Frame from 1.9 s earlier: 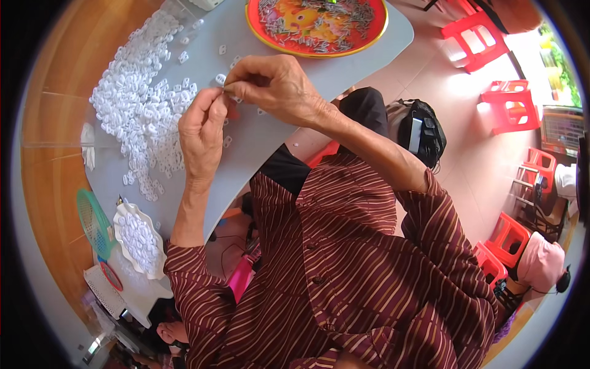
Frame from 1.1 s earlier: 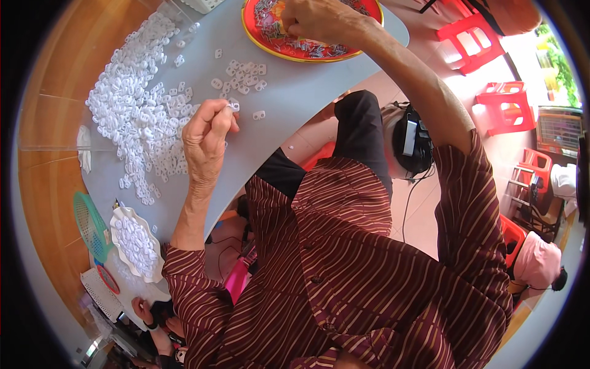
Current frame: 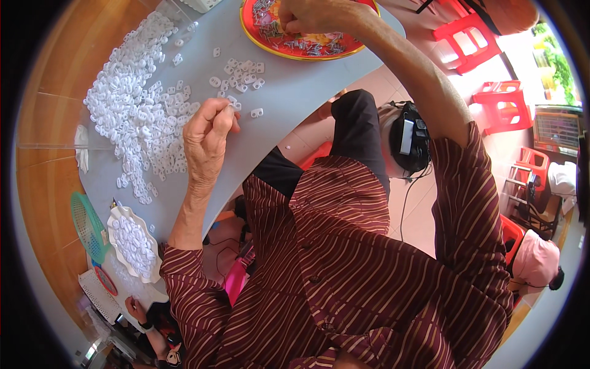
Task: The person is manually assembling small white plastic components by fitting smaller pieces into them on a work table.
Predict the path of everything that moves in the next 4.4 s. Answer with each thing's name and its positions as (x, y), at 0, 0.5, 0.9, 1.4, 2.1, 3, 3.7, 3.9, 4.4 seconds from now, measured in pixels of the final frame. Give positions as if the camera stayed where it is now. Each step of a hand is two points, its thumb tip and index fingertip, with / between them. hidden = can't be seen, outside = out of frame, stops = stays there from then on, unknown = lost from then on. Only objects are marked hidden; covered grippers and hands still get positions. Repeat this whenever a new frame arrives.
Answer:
white plastic base piece: (236, 105) (228, 102) (229, 100) (235, 105) (237, 103) (231, 99) (232, 103) (227, 97) (230, 95)
small metal pin: hidden hidden (234, 86) (229, 96) (231, 96) (233, 98) hidden hidden hidden
left hand: (228, 110)/(231, 109) (218, 106)/(227, 109) (219, 102)/(226, 105) (228, 106)/(232, 108) (233, 104)/(233, 107) (229, 101)/(233, 100) (231, 107)/(236, 102) (225, 103)/(231, 98) (210, 82)/(212, 73)
right hand: (289, 28)/(291, 22) (284, 20)/(292, 16) (242, 84)/(241, 85) (237, 92)/(231, 82) (240, 96)/(235, 91) (239, 102)/(239, 98) (232, 95)/(238, 97) (231, 100)/(235, 96) (238, 97)/(237, 93)

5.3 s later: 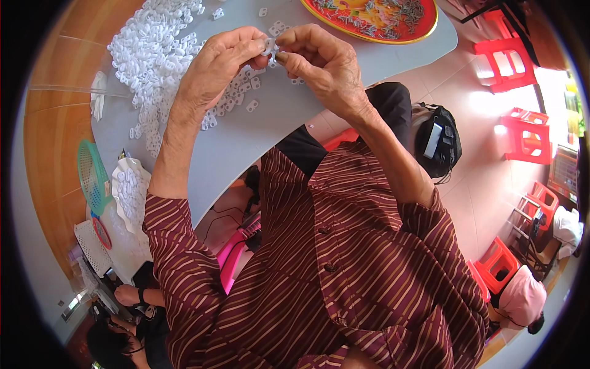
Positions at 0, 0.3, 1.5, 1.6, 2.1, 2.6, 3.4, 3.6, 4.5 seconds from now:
white plastic base piece: (275, 54) (274, 53) (278, 50) (276, 50) (276, 53) (276, 60) (282, 71) (276, 62) hidden
white plastic cover piece: (267, 45) (271, 46) (275, 46) (273, 47) (275, 51) (276, 59) (282, 71) (276, 62) hidden
left hand: (261, 40)/(270, 51) (263, 42)/(267, 49) (269, 46)/(273, 57) (264, 45)/(268, 55) (265, 50)/(265, 56) (265, 53)/(265, 54) (267, 61)/(266, 70) (263, 53)/(260, 67) (300, 107)/(299, 106)
right hand: (283, 58)/(280, 46) (284, 60)/(280, 41) (286, 56)/(282, 38) (284, 58)/(282, 39) (283, 62)/(279, 42) (273, 74)/(273, 48) (275, 80)/(284, 66) (275, 71)/(277, 54) outside

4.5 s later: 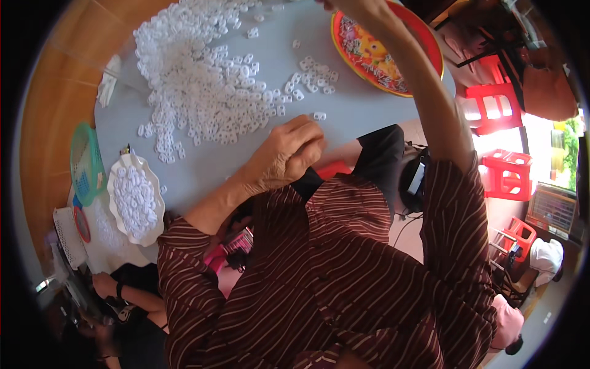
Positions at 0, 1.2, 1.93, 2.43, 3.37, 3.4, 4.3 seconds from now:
white plastic base piece: hidden hidden (291, 89) (289, 88) (299, 102) (299, 103) (298, 98)
left hand: (318, 143)/(317, 142) (316, 132)/(310, 137) (292, 98)/(292, 101) (289, 91)/(288, 90) (290, 100)/(296, 100) (291, 100)/(298, 101) (290, 94)/(297, 96)
right hand: outside (293, 82)/(290, 79) (298, 78)/(292, 67) (302, 92)/(297, 80) (364, 45)/(358, 39) (364, 47)/(357, 41) (335, 69)/(331, 63)

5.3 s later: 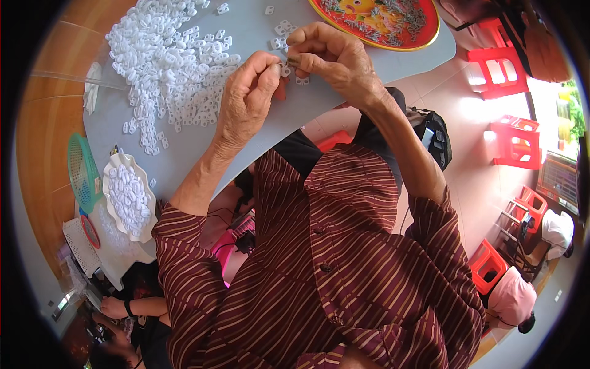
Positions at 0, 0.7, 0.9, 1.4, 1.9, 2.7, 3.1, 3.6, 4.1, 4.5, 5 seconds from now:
white plastic base piece: (284, 68) (285, 63) (284, 65) (288, 60) (285, 59) (284, 59) (285, 54) (289, 55) (284, 56) (291, 47) (289, 45)
white plastic cover piece: hidden hidden hidden hidden hidden hidden hidden hidden (238, 43) (278, 49) (276, 40)
left hand: (276, 67)/(281, 68) (280, 66)/(282, 66) (277, 65)/(281, 64) (281, 60)/(290, 59) (281, 63)/(289, 63) (277, 61)/(284, 60) (277, 57)/(284, 56) (225, 39)/(226, 34) (236, 51)/(233, 44) (272, 49)/(278, 42) (265, 35)/(274, 27)
right hand: (298, 57)/(291, 43) (295, 60)/(291, 47) (288, 62)/(290, 62) (293, 48)/(294, 57) (292, 55)/(290, 58) (290, 53)/(290, 59) (292, 57)/(292, 58) (294, 52)/(293, 52) (288, 58)/(286, 56) (301, 44)/(293, 43) (295, 52)/(291, 37)

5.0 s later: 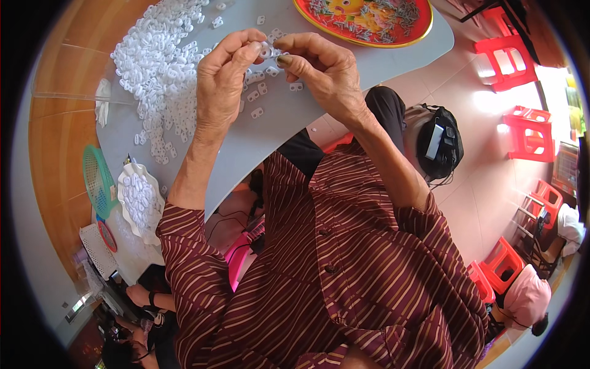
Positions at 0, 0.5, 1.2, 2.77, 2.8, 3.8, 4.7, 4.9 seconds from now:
white plastic base piece: (277, 54) (276, 57) (282, 52) (281, 67) (281, 67) hidden hidden hidden
white plastic cover piece: (265, 50) (270, 54) (282, 49) (281, 66) (281, 66) hidden hidden hidden
left hand: (253, 46)/(262, 37) (263, 44)/(266, 43) (281, 42)/(279, 32) (268, 58)/(270, 59) (268, 59)/(270, 60) (215, 47)/(230, 49) (187, 50)/(210, 52) (198, 50)/(218, 53)
right hand: (283, 60)/(279, 46) (280, 67)/(282, 47) (283, 60)/(288, 42) (276, 77)/(285, 64) (276, 78)/(285, 65) (284, 44)/(279, 36) (259, 51)/(256, 45) (268, 35)/(264, 32)

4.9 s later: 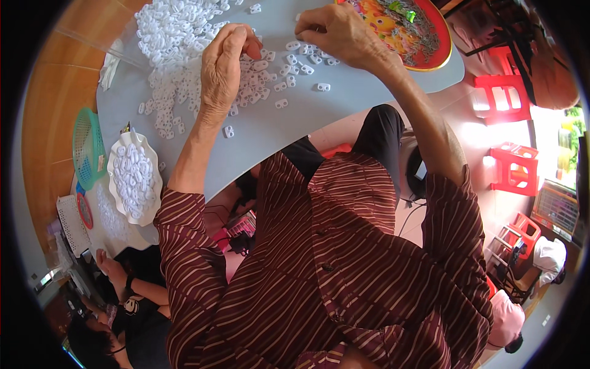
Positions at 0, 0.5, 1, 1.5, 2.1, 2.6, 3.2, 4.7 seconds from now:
white plastic base piece: hidden hidden (285, 31) (281, 34) (284, 38) (287, 40) (305, 42) (308, 57)
left hand: (239, 29)/(254, 38) (257, 31)/(265, 41) (285, 39)/(284, 42) (276, 37)/(279, 30) (272, 44)/(273, 42) (282, 42)/(282, 38) (287, 29)/(302, 37) (304, 57)/(308, 65)
right hand: (305, 34)/(301, 30) (290, 42)/(290, 37) (298, 27)/(289, 36) (296, 33)/(294, 35) (303, 45)/(301, 41) (308, 19)/(300, 27) (317, 40)/(316, 32) (377, 27)/(374, 22)

